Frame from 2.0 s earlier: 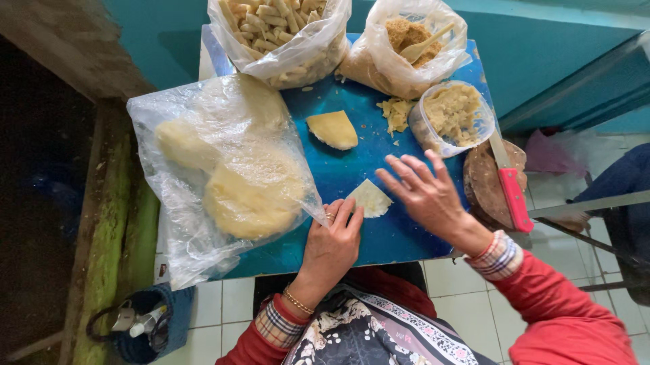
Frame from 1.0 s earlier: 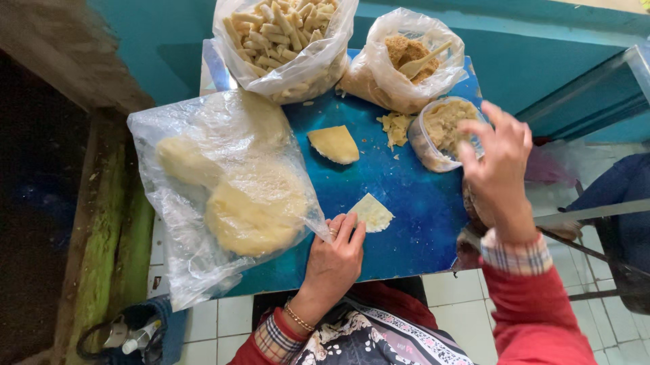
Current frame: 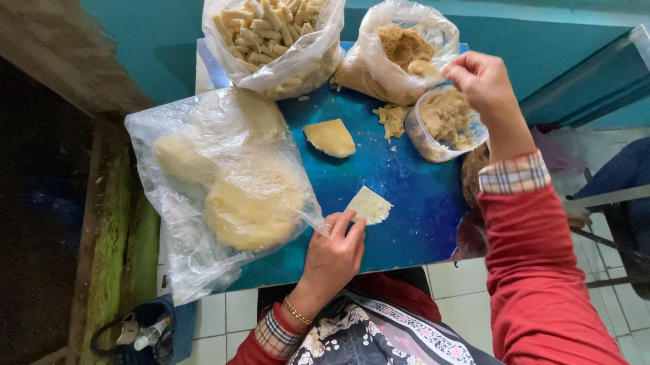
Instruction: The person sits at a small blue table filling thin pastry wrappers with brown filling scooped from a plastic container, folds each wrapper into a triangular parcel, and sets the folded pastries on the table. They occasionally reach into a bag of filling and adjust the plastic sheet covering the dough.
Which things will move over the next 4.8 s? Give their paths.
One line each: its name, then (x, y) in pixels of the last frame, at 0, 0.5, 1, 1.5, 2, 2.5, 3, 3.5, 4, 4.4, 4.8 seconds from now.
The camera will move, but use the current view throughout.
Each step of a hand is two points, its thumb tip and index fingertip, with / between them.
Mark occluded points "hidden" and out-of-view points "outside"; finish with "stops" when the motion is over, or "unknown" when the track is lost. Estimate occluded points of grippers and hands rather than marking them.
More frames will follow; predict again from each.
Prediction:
thin pastry wrapper: (370, 207) (369, 205) (368, 205) (372, 208) (370, 207) (364, 204) (364, 205) (361, 200) (359, 197) (360, 194) (364, 206)
small pale spoon: (429, 70) (380, 201) (379, 201) (435, 74) (418, 61) stops
left hand: (361, 236)/(363, 220) (357, 231)/(366, 204) (357, 235)/(370, 207) (361, 233)/(361, 209) (351, 218)/(348, 216) (348, 210)/(340, 209) (356, 214)/(352, 204) (354, 220)/(357, 215) (354, 206)/(354, 208) (352, 202)/(350, 202) (356, 215)/(355, 217)
right hand: (447, 70)/(445, 73) (388, 193)/(390, 192) (389, 198)/(392, 194) (463, 71)/(461, 76) (411, 110)/(411, 108) (378, 206)/(386, 200) (375, 214)/(380, 198) (368, 225)/(367, 211) (363, 204)/(367, 201) (365, 210)/(361, 205) (367, 212)/(372, 209)

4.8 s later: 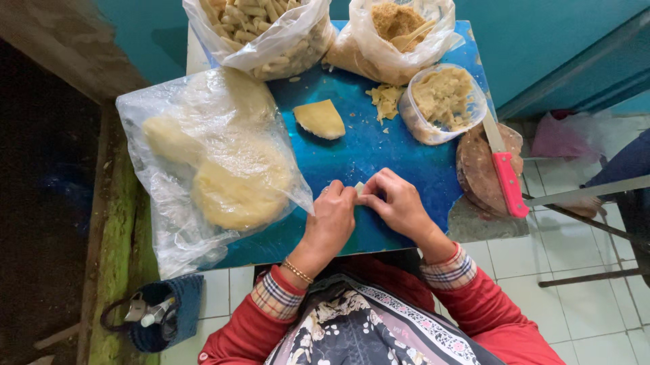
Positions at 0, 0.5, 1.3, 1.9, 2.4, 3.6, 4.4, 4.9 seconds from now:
thin pastry wrapper: (360, 190) (360, 190) (326, 78) outside hidden hidden hidden hidden
thin bunch of yellow wrappers: (320, 119) (320, 119) (320, 119) (320, 119) (329, 119) (378, 119) (369, 204) (372, 205)
left hand: (352, 199)/(351, 202) (355, 203)/(353, 202) (346, 204)/(351, 174) (350, 210)/(359, 188) (353, 208)/(360, 188) (361, 191)/(363, 172) (352, 199)/(366, 188) (355, 201)/(369, 190)
right hand: (362, 196)/(368, 193) (362, 195)/(367, 192) (363, 203)/(363, 179) outside (338, 112)/(340, 107) (398, 105)/(390, 104) (336, 110)/(340, 102) (328, 127)/(324, 117)

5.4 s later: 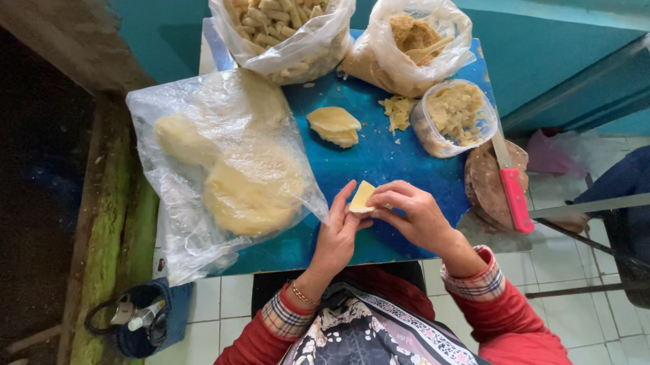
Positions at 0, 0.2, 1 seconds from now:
right hand: (373, 217)/(370, 204) (375, 213)/(371, 204) (395, 185)/(388, 185)

